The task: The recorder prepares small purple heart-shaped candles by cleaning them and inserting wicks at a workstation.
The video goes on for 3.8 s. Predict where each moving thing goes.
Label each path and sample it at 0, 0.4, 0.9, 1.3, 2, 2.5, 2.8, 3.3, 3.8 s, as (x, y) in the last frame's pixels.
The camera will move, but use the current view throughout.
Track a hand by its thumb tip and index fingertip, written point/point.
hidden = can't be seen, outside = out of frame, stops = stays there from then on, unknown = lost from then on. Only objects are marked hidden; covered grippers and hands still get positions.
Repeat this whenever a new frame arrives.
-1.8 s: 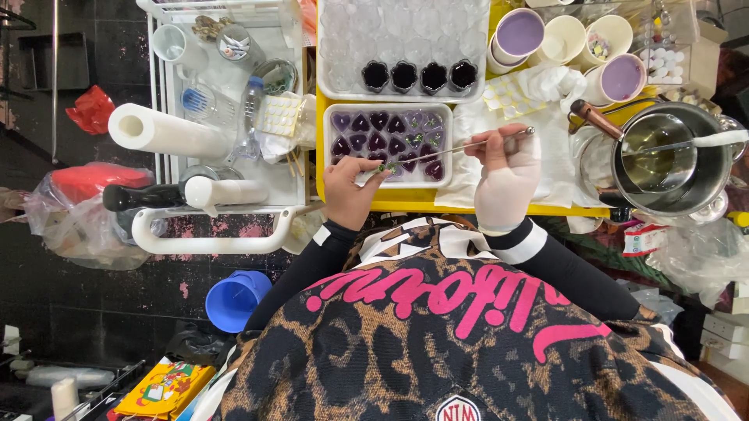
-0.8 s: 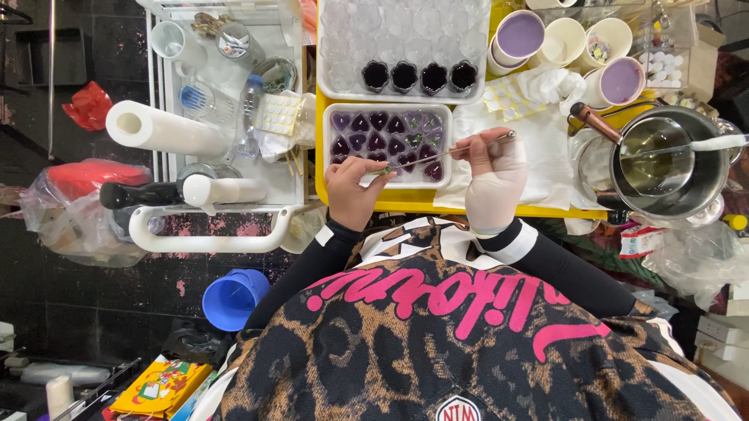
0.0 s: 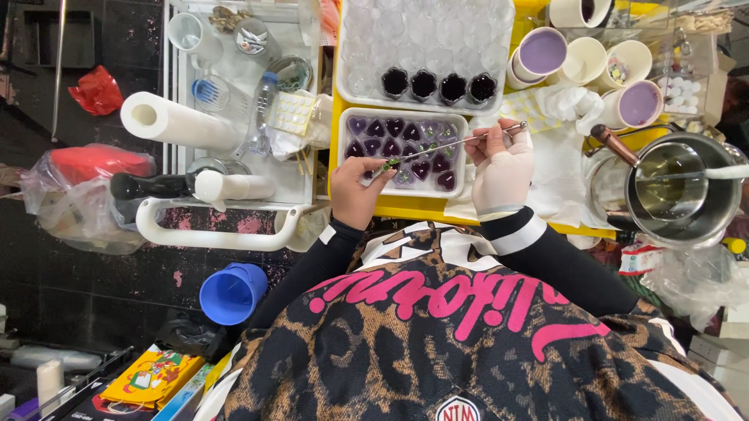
long thin metal spoon tool: (459, 143) (446, 108) (423, 98) (414, 102) (406, 96) (405, 103) (397, 109) (373, 136) (368, 137)
small vial of green glitter: (379, 170) (360, 179) (348, 184) stops
left hand: (392, 172)/(381, 167) (373, 177)/(360, 172) (363, 182)/(349, 178) (361, 180)/(348, 177) (358, 180)/(345, 177) stops
right hand: (498, 127)/(500, 120) (479, 92)/(479, 89) (452, 80)/(454, 77) (436, 84)/(439, 83) (424, 83)/(425, 81) (423, 93)/(425, 91) (407, 104)/(408, 103) (379, 141)/(381, 140) (374, 143)/(374, 142)

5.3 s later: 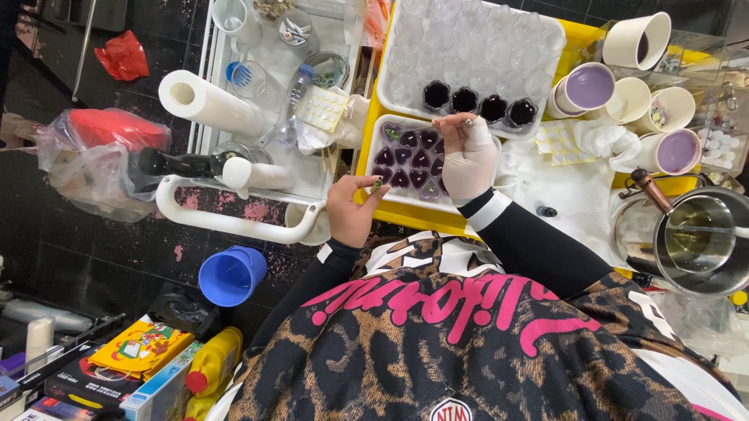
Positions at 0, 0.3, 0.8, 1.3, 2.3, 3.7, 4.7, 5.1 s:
long thin metal spoon tool: (433, 126) (436, 124) (493, 153) (564, 190) (660, 210) (517, 180) (511, 176) (511, 175)
small vial of green glitter: (372, 187) (372, 188) (383, 186) (430, 194) (511, 204) (419, 192) (416, 194) (414, 195)
left hand: (386, 188)/(374, 181) (386, 188)/(374, 183) (396, 187)/(386, 180) (444, 197)/(435, 187) (523, 207)/(519, 197) (431, 194)/(423, 183) (428, 196)/(419, 184) (426, 198)/(417, 186)
right hand: (443, 125)/(447, 122) (448, 122)/(454, 118) (527, 147)/(534, 141) (621, 191)/(628, 186) (712, 214)/(722, 208) (548, 175)/(549, 173) (538, 169)/(540, 168) (539, 168)/(541, 167)

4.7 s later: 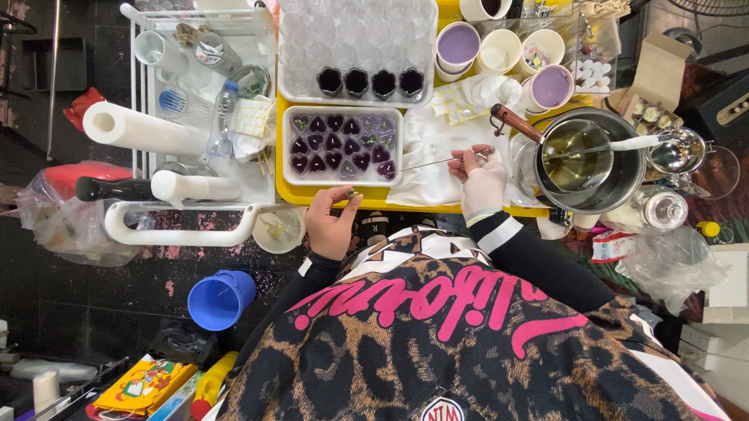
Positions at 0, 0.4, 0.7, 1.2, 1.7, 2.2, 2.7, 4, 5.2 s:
long thin metal spoon tool: (445, 161) (444, 160) (443, 158) (441, 156) (429, 143) (420, 136) (419, 136) (416, 141) (390, 167)
small vial of green glitter: (346, 198) (345, 199) (344, 198) (340, 199) (339, 201) (331, 205) (329, 206) (334, 202) (346, 201)
left hand: (358, 198)/(348, 187) (357, 199)/(346, 189) (356, 200)/(345, 190) (352, 201)/(341, 191) (350, 200)/(340, 190) (342, 204)/(332, 196) (339, 207)/(329, 197) (345, 202)/(335, 192) (365, 196)/(357, 189)
right hand: (468, 149)/(471, 148) (468, 148)/(471, 146) (468, 146)/(470, 144) (464, 143)/(468, 141) (455, 125)/(457, 119) (443, 109)/(443, 105) (442, 111)/(442, 106) (444, 111)/(445, 108) (408, 148)/(414, 141)

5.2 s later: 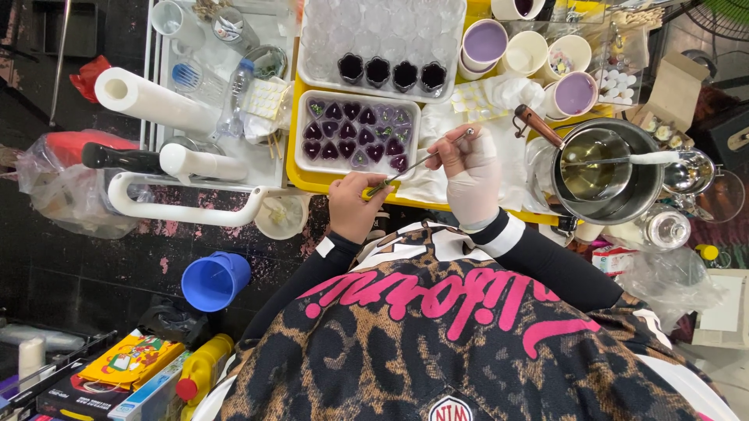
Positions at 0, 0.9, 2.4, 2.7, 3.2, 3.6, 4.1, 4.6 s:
long thin metal spoon tool: (423, 161) (434, 155) (446, 142) (444, 142) (443, 141) (448, 139) (444, 144) (443, 142)
left hand: (390, 189)/(382, 181) (393, 188)/(386, 181) (369, 188)/(360, 179) stops
right hand: (443, 144)/(450, 138) (465, 132)/(467, 130) (482, 118)/(481, 116) (477, 118)/(477, 116) (472, 117)/(472, 113) (484, 115)/(483, 112) (477, 117)/(475, 114) (472, 115)/(470, 112)

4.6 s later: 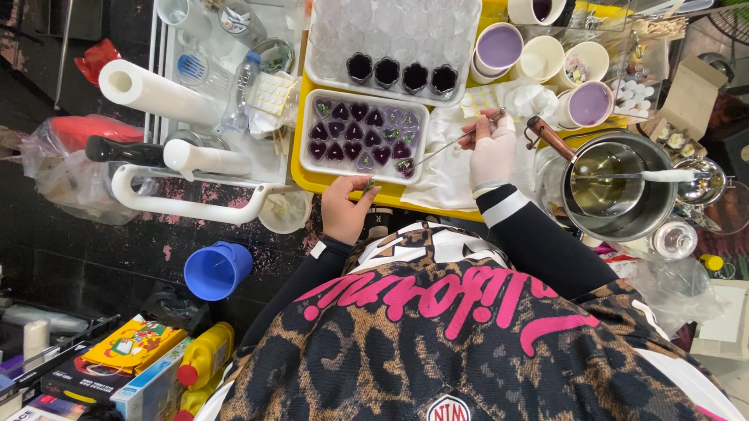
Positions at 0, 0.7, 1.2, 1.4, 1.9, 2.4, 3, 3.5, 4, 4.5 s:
small vial of green glitter: (366, 186) (370, 186) (384, 184) (386, 183) (389, 184) (385, 182) (389, 180) (386, 176) (374, 183) (372, 186)
left hand: (376, 189)/(368, 177) (381, 187)/(373, 177) (400, 184)/(391, 176) (402, 184)/(395, 177) (407, 184)/(399, 176) (405, 181)/(398, 175) (406, 179)/(397, 173) (398, 176)/(390, 168) (384, 183)/(375, 175) (383, 187)/(375, 177)
right hand: (483, 116)/(481, 113) (492, 117)/(489, 113) (499, 121)/(497, 117) (492, 124)/(489, 121) (470, 132)/(472, 130) (481, 123)/(480, 122) (493, 119)/(489, 117) (504, 114)/(501, 112) (497, 112)/(495, 108) (495, 109)/(494, 105)

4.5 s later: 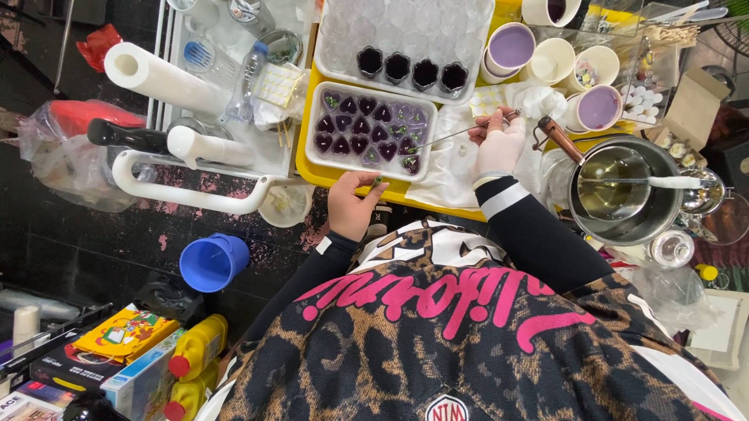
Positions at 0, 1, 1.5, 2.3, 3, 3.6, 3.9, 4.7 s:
long thin metal spoon tool: (461, 132) (456, 122) (457, 125) (445, 119) stops
right hand: (499, 110)/(497, 107) (491, 99)/(490, 97) (493, 101)/(491, 99) (472, 94)/(471, 92) (478, 97)/(474, 94) (478, 96)/(475, 93) stops

